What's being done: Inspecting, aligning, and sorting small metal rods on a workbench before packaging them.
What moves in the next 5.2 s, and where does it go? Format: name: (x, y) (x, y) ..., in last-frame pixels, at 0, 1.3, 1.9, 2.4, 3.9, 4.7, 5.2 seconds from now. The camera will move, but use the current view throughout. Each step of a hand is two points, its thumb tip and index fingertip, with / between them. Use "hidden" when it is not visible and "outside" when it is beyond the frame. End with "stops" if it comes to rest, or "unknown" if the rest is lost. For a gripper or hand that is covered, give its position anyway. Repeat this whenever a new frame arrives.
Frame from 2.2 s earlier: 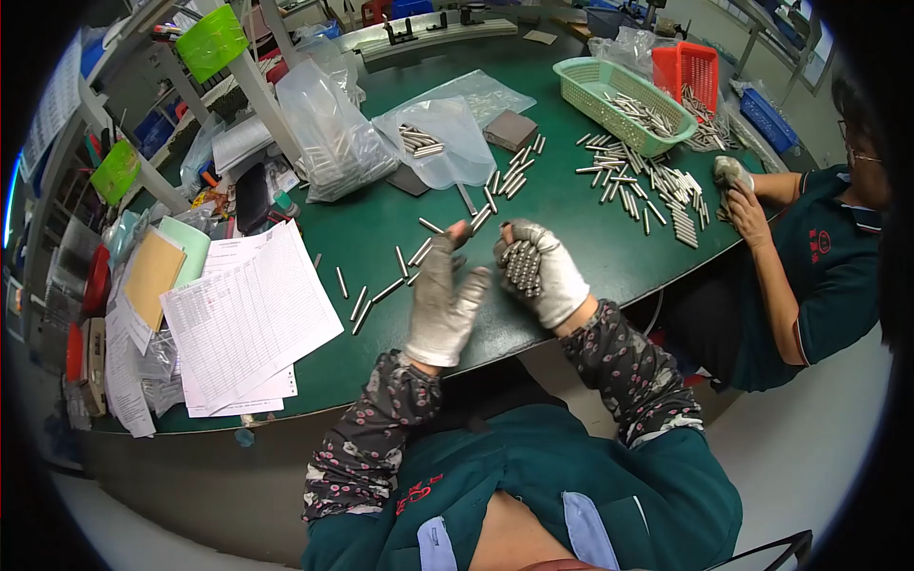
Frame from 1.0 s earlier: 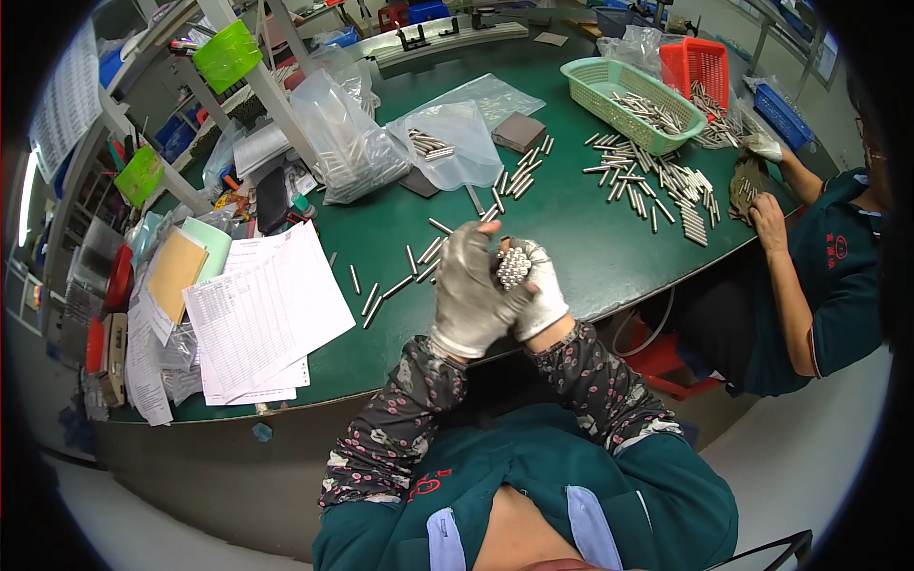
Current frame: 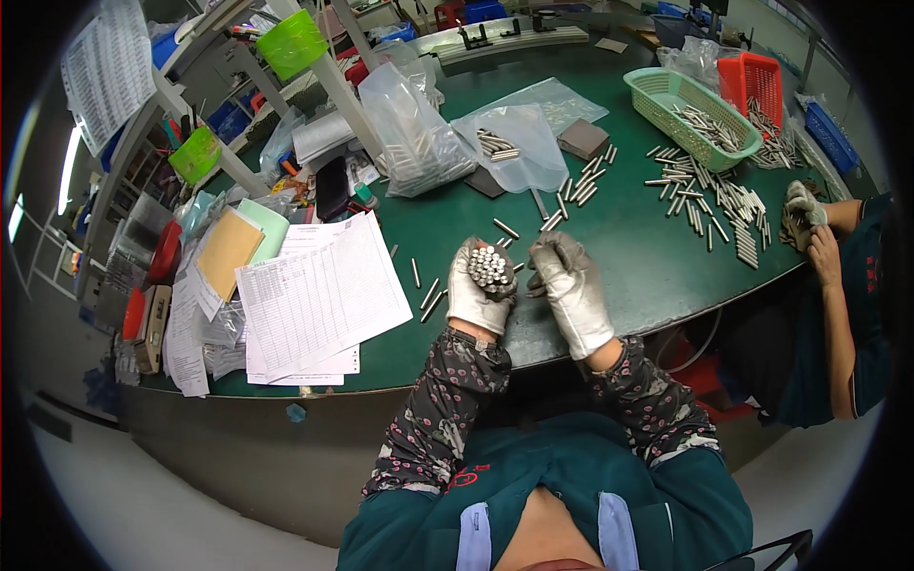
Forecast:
bundle of metal rods: (490, 267) (498, 146) (501, 135) stops
batch of metal rods: (434, 294) (434, 294) (434, 294) (476, 271) (524, 298) (525, 307) (527, 317)
left hand: (464, 236)/(479, 243) (495, 135)/(512, 135) (452, 180)/(465, 165) (448, 306)/(426, 264) (529, 336)/(518, 307) (512, 335)/(497, 328) (492, 335)/(488, 326)
right hand: (530, 254)/(524, 250) (543, 156)/(532, 128) (569, 182)/(558, 153) (510, 287)/(488, 244) (559, 315)/(554, 305) (543, 329)/(536, 318) (557, 294)/(546, 284)

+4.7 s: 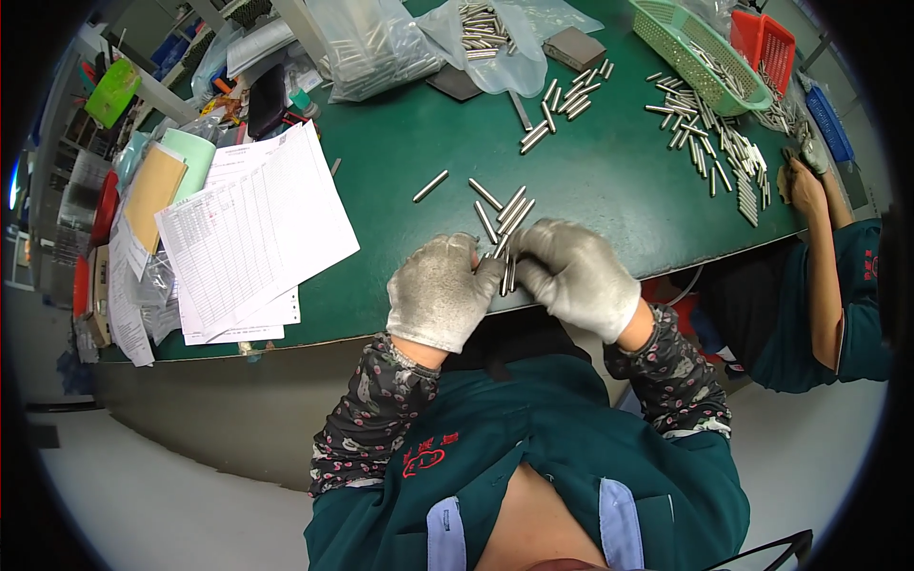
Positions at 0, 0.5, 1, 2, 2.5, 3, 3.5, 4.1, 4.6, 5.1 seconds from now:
batch of metal rods: (503, 237) (504, 249) (508, 263) stops
left hand: (484, 268)/(464, 259) (459, 268)/(454, 256) (472, 270)/(466, 242) (438, 211)/(426, 173) (457, 268)/(441, 238) (500, 306)/(490, 241) (509, 204)/(502, 168) (488, 157)/(485, 148) (436, 198)/(442, 174) (447, 287)/(454, 272)
right hand: (524, 265)/(515, 251) (539, 222)/(527, 209) (539, 249)/(532, 232) (502, 200)/(488, 196) (547, 264)/(545, 231) (514, 305)/(515, 232) (558, 135)/(544, 119) (586, 156)/(574, 142) (562, 131)/(561, 123) (573, 251)/(570, 222)

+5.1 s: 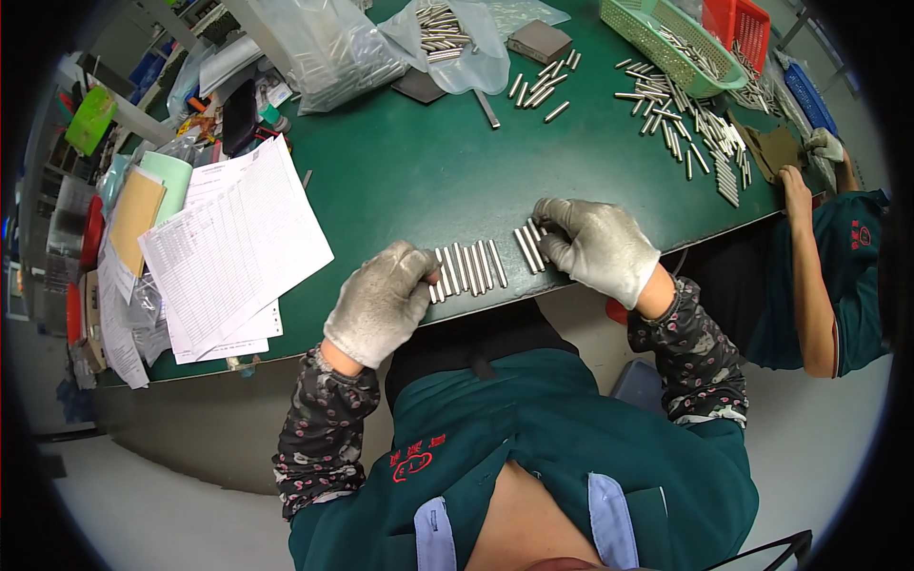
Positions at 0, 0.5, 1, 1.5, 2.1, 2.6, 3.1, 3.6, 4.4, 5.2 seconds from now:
batch of metal rods: (478, 266) (479, 267) (483, 271) (488, 270) (496, 263) (499, 271) (498, 265) (499, 265) (513, 259) (437, 283)
left hand: (423, 289)/(429, 274) (475, 300)/(460, 241) (474, 308)/(451, 243) (474, 302)/(454, 246) (476, 302)/(458, 241) (477, 308)/(453, 248) (471, 301)/(451, 246) (477, 300)/(444, 242) (493, 289)/(466, 206) (462, 351)/(392, 246)
right hand: (548, 245)/(543, 216) (495, 295)/(485, 234) (569, 135)/(550, 104) (577, 129)/(548, 116) (538, 301)/(512, 224) (525, 123)/(522, 95) (573, 239)/(563, 220) (580, 267)/(578, 222) (560, 277)/(552, 217) (499, 340)/(429, 287)

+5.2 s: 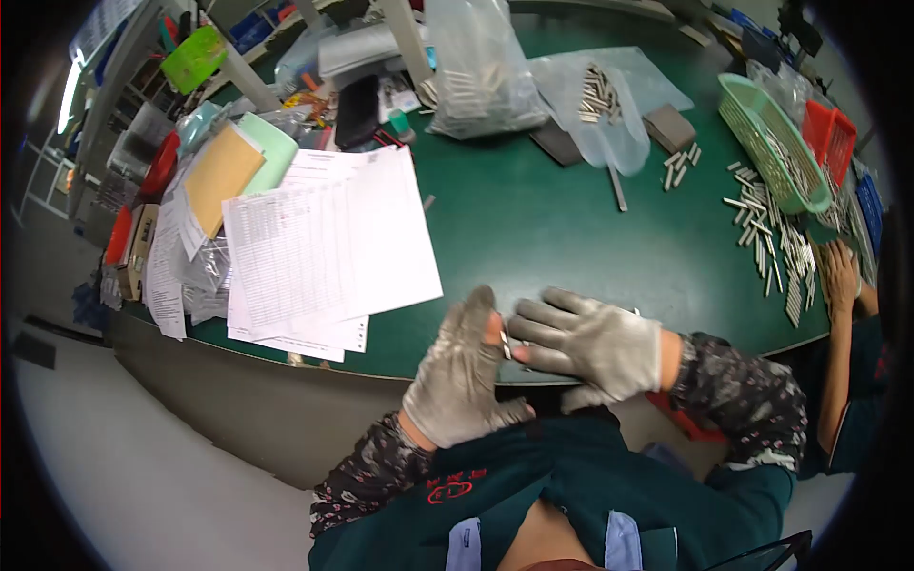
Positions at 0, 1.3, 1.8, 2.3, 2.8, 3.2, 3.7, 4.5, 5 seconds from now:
batch of metal rods: (536, 345) (570, 343) (590, 333) (592, 337) (581, 332) (575, 324) (578, 344) (577, 402) (572, 295)
left hand: (537, 412)/(509, 302) (532, 365)/(516, 289) (534, 361)/(529, 311) (533, 295)/(523, 294) (500, 321)/(484, 291) (565, 332)/(556, 294) (530, 384)/(524, 364) (558, 371)/(584, 357) (601, 271)/(605, 254)
right hand: (573, 410)/(526, 346) (598, 407)/(563, 309) (643, 366)/(644, 284) (648, 362)/(646, 284) (666, 341)/(650, 273) (575, 339)/(581, 284) (564, 357)/(566, 333) (587, 376)/(555, 366) (558, 341)/(543, 263)

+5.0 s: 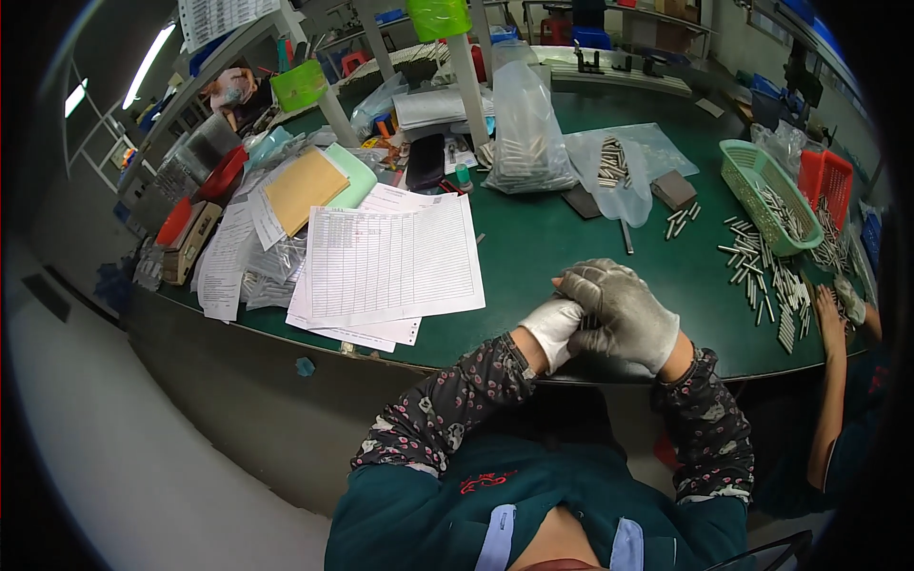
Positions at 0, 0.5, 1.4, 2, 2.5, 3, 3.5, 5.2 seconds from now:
batch of metal rods: (583, 308) (580, 250) hidden hidden (554, 268) (560, 269) (564, 291) (589, 274)
left hand: (607, 292)/(612, 283) (594, 249)/(590, 236) (512, 227)/(550, 200) (512, 226)/(548, 203) (513, 222)/(568, 219) (560, 245)/(559, 238) (576, 262)/(580, 256) (593, 298)/(574, 221)
right hand: (571, 340)/(561, 277) (595, 214)/(592, 208) (524, 230)/(545, 208) (515, 234)/(542, 207) (553, 208)/(565, 205) (581, 225)/(559, 219) (551, 305)/(545, 242) (583, 259)/(591, 234)

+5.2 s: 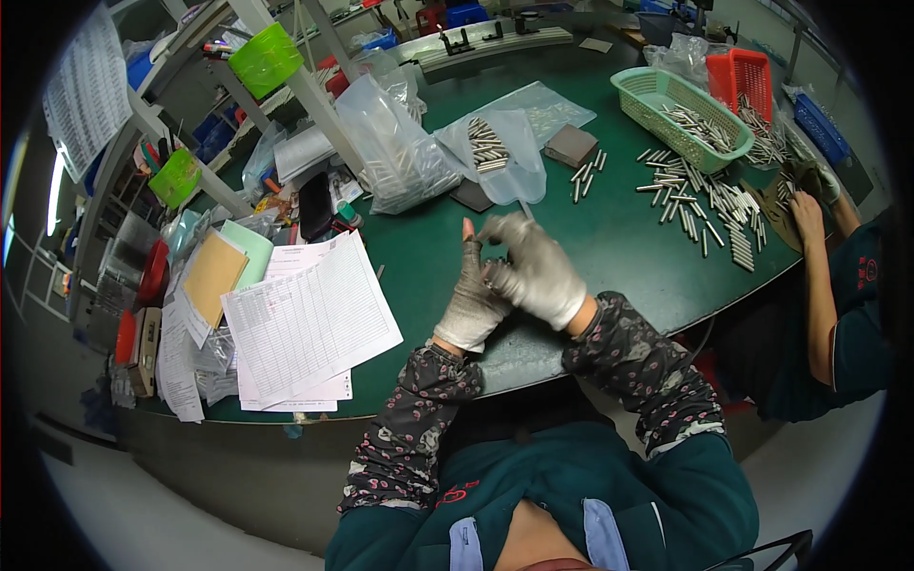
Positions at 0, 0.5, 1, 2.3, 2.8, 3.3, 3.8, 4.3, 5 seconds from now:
batch of metal rods: (500, 274) (484, 275) (487, 279) (560, 265) (523, 319) (529, 252) (507, 154) (486, 141) (491, 142)
left hand: (518, 291)/(470, 221) (518, 318)/(459, 235) (509, 327)/(464, 252) (465, 251)/(482, 252) (492, 253)/(452, 209) (483, 237)/(457, 210) (487, 265)/(475, 231) (487, 273)/(468, 239) (472, 269)/(466, 234)
right hand: (477, 271)/(486, 234) (463, 293)/(476, 277) (461, 294)/(464, 287) (544, 229)/(548, 239) (486, 286)/(479, 274) (517, 221)/(512, 223) (507, 137)/(496, 146) (488, 131)/(482, 139) (573, 196)/(577, 171)

